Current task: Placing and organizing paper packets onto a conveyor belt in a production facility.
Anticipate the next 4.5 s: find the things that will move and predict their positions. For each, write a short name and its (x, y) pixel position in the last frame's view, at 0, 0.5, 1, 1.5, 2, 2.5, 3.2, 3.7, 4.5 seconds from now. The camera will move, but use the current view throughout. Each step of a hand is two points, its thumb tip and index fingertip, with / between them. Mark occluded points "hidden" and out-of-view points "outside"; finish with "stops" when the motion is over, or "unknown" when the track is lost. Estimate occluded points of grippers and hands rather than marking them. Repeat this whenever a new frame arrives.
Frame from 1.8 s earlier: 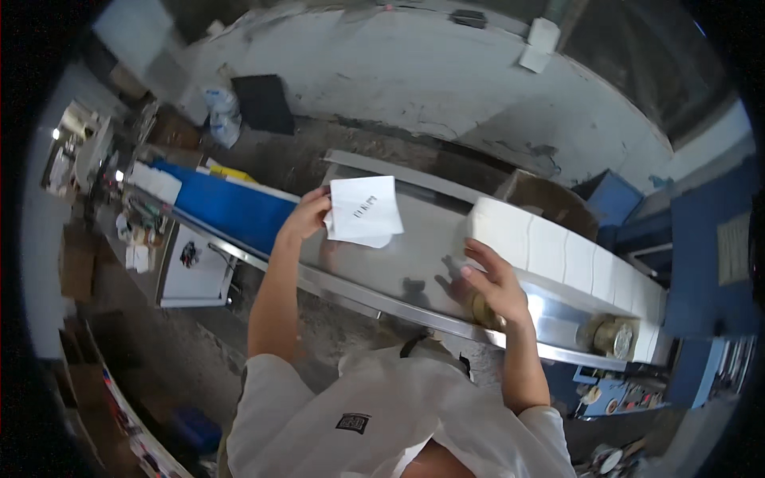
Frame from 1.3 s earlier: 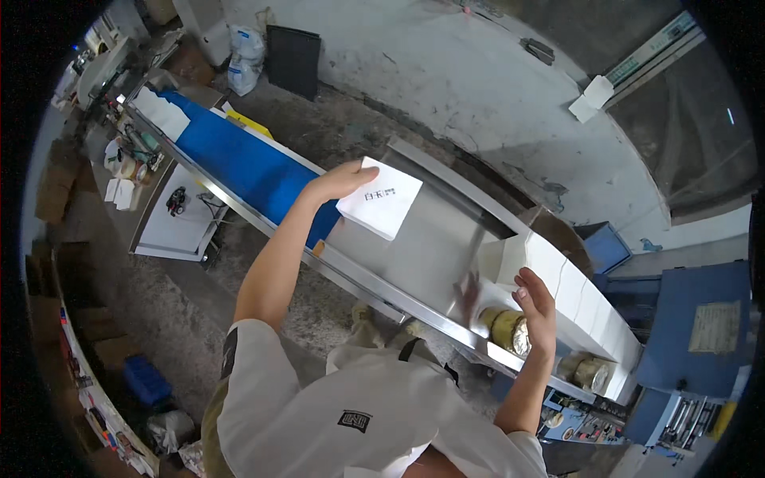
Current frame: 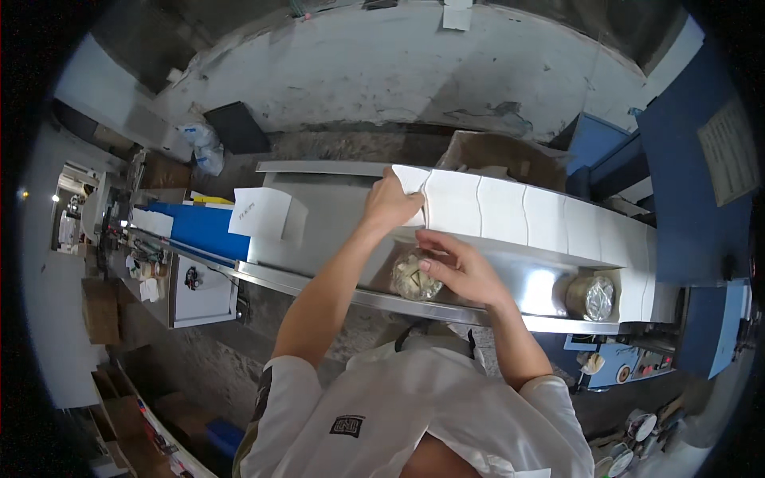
white printed napkin stack: (410, 191) (413, 192) (384, 201) (313, 220) (281, 218) stops
white printed napkin stack: (453, 203) (453, 203) (453, 203) (453, 203) (453, 203) (433, 199) (419, 205) (367, 215) (329, 212)
white printed napkin stack: (502, 212) (502, 212) (502, 212) (502, 212) (502, 212) (502, 212) (502, 212) (502, 212) (473, 207)
gold tape-wrapped cylindrical weight: (415, 276) (415, 276) (415, 276) (415, 276) (415, 276) (418, 272) (483, 287) (502, 285) (502, 285)
left hand: (422, 195)/(396, 178) (430, 198)/(391, 167) (372, 195)/(373, 179) (288, 205)/(293, 205) (362, 245)/(360, 239) (444, 195)/(412, 183) (417, 203)/(401, 181) (326, 201)/(341, 202) (466, 185)/(439, 185)
right hand: (427, 266)/(425, 237) (421, 271)/(421, 242) (418, 247)/(417, 224) (425, 237)/(428, 216) (417, 239)/(420, 218) (439, 286)/(444, 245) (490, 311)/(486, 263) (423, 277)/(430, 232) (457, 293)/(453, 251)

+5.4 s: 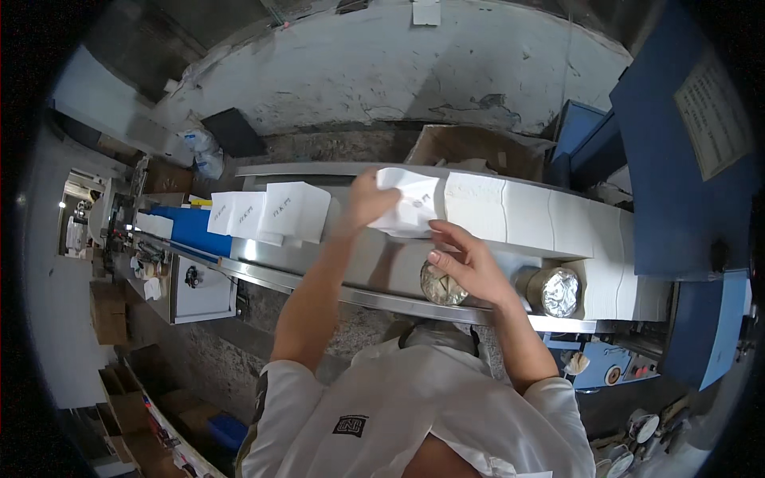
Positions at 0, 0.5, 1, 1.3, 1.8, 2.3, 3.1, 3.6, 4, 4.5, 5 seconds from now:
white printed napkin stack: (406, 203) (335, 215) stops
white printed napkin stack: (476, 207) (476, 207) (476, 207) (476, 207) (485, 205) (433, 195) (293, 203) stops
white printed napkin stack: (527, 215) (527, 215) (527, 215) (527, 215) (527, 215) (527, 215) (527, 215) (527, 215) (526, 213) (473, 214) (392, 218)
left hand: (398, 192)/(393, 175) (367, 224)/(368, 203) (410, 212)/(403, 195) (501, 197)/(451, 171) (499, 209)/(458, 170) (394, 187)/(384, 168) (271, 182)/(258, 181) (539, 201)/(487, 167) (535, 209)/(504, 168) (444, 199)/(438, 175) (459, 222)/(464, 203)
right hand: (434, 258)/(435, 229) (443, 246)/(445, 218) (443, 245)/(451, 220) (460, 278)/(461, 248) (496, 291)/(494, 256) (503, 249)/(498, 227) (504, 248)/(503, 227) (503, 277)/(502, 248) (529, 290)/(530, 259) (535, 257)/(535, 233) (541, 252)/(543, 231)

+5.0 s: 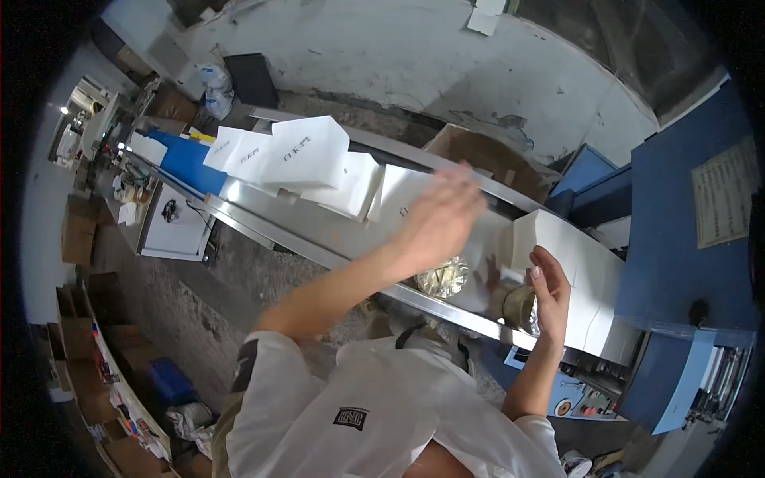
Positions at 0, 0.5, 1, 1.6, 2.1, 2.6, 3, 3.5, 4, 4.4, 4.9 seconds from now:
white printed napkin stack: (544, 243) (544, 243) (563, 250) (560, 250) (549, 211) (473, 247) (484, 250) (471, 294) (362, 377) (311, 424) (264, 430)
gold tape-wrapped cylindrical weight: (441, 275) (441, 275) hidden hidden (469, 256) (545, 246) stops
left hand: (472, 218)/(481, 201) (511, 218)/(495, 193) (572, 240)/(551, 214) (573, 242)/(553, 219) (529, 171)/(526, 169) (485, 237)/(477, 207) (491, 225)/(469, 222) (429, 239)/(464, 245) (353, 347)/(395, 345) (317, 383)/(354, 390) (248, 393)/(279, 404)
right hand: (537, 268)/(542, 250) (478, 284)/(493, 256) (412, 284)/(429, 249) (412, 283)/(422, 254) (465, 284)/(485, 243) (508, 255)/(516, 241) (532, 246)/(510, 241) (498, 298)/(508, 270) (376, 362)/(386, 361) (319, 421)/(314, 400) (292, 445)/(312, 421)

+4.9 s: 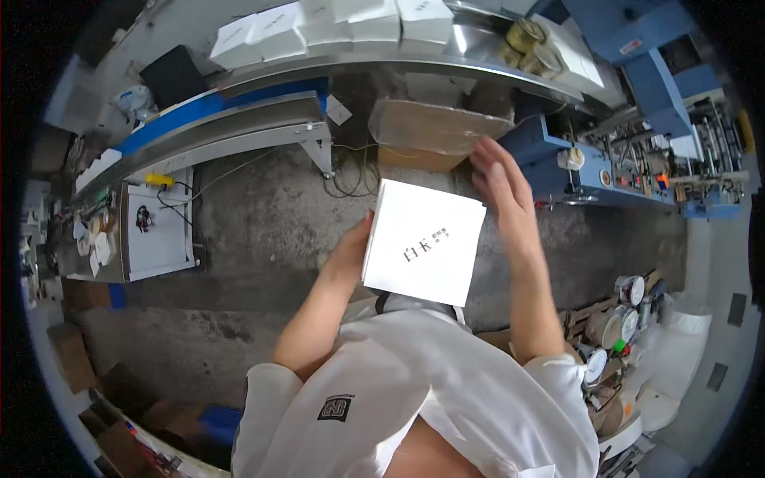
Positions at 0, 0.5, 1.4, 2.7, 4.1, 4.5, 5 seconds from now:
white printed napkin stack: (234, 42) (234, 42) (234, 42) (234, 42) (225, 53) (226, 57) (221, 60)
white printed napkin stack: (423, 243) (231, 254) (109, 155) (128, 155) (121, 153) stops
left hand: (373, 208)/(415, 207) (205, 243)/(230, 233) (97, 193)/(102, 197) (125, 138)/(137, 147) (221, 57)/(232, 68) (224, 59)/(230, 70) (216, 63)/(225, 70)
right hand: (496, 166)/(487, 140) (247, 226)/(274, 207) (116, 143)/(126, 131) (141, 141)/(151, 141) (495, 38)/(481, 43) (454, 31)/(459, 42) (464, 22)/(479, 37)

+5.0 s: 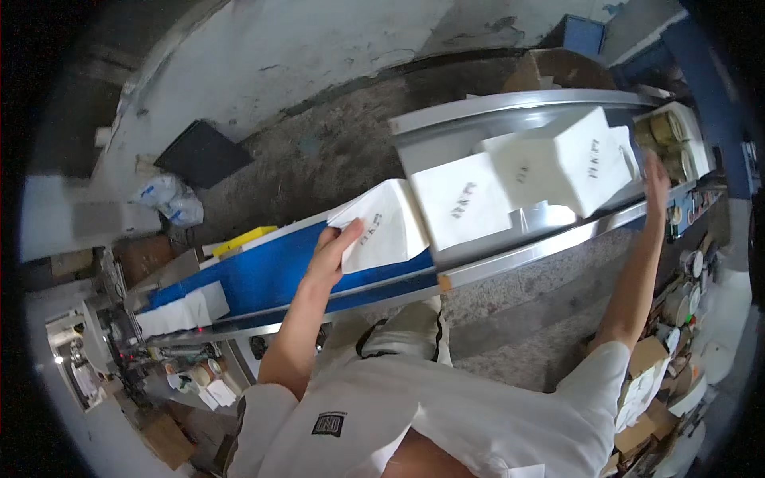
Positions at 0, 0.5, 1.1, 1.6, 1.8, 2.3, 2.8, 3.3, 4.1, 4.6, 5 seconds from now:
white printed napkin stack: (378, 226) (239, 297) (234, 293) (225, 300) stops
white printed napkin stack: (463, 201) (463, 201) (463, 201) (463, 201) (463, 201) (360, 230) (324, 266) (302, 283) (259, 288) stops
white printed napkin stack: (587, 161) (587, 161) (587, 161) (587, 161) (587, 161) (587, 161) (587, 161) (587, 161) (587, 161) (536, 167) (448, 220)
white printed napkin stack: (624, 155) (624, 155) (624, 155) (624, 155) (624, 155) (570, 163) hidden hidden (595, 164) stops
left hand: (359, 223)/(363, 218) (225, 295)/(234, 281) (216, 285)/(224, 280) (237, 275)/(240, 258) (306, 250)/(317, 229) (329, 222)/(349, 214) (293, 259)/(311, 245) (283, 274)/(293, 269) (376, 223)/(375, 204) (520, 178)/(514, 183) (406, 220)/(415, 197)
right hand: (657, 162)/(656, 166) (254, 265)/(269, 256) (226, 286)/(244, 271) (351, 325)/(360, 298) (640, 208)/(632, 194) (595, 144)/(576, 152) (442, 225)/(443, 197) (297, 274)/(309, 264) (656, 220)/(645, 209) (583, 173)/(565, 157) (545, 221)/(530, 181)

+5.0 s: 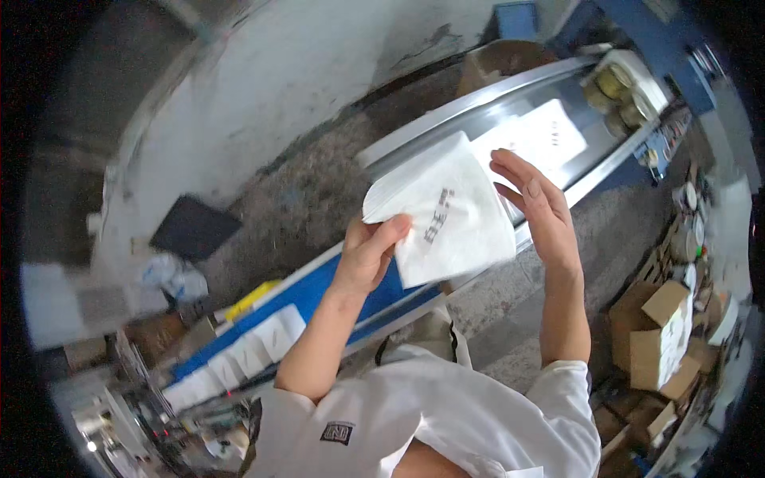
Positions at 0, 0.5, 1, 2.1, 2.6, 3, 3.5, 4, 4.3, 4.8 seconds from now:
white printed napkin stack: (405, 205) (405, 205) (405, 205) (390, 217) (348, 264) (370, 285) stops
white printed napkin stack: (504, 143) (504, 143) (504, 143) (504, 143) (504, 143) (504, 143) (504, 143) (504, 143) (402, 227) (381, 192)
white printed napkin stack: (440, 213) (309, 316) (316, 314) (309, 312) stops
white printed napkin stack: (553, 133) (553, 133) (553, 133) (519, 159) (530, 151) (530, 151) (530, 151) (506, 161) (464, 184) (465, 189)
left hand: (402, 219)/(406, 200) (312, 309)/(316, 302) (299, 300)/(302, 299) (361, 226)/(375, 222) (339, 258)/(351, 245) (369, 279)/(371, 273) (340, 265)/(327, 265) (405, 206)/(417, 202) (382, 224)/(386, 219) (373, 190)/(372, 192)
right hand: (522, 183)/(501, 157) (320, 307)/(330, 292) (327, 292)/(341, 283) (541, 132)/(534, 148) (416, 222)/(415, 201) (370, 277)/(376, 268) (398, 301)/(397, 268) (519, 142)/(515, 146) (487, 155)/(490, 142) (542, 166)/(544, 146)

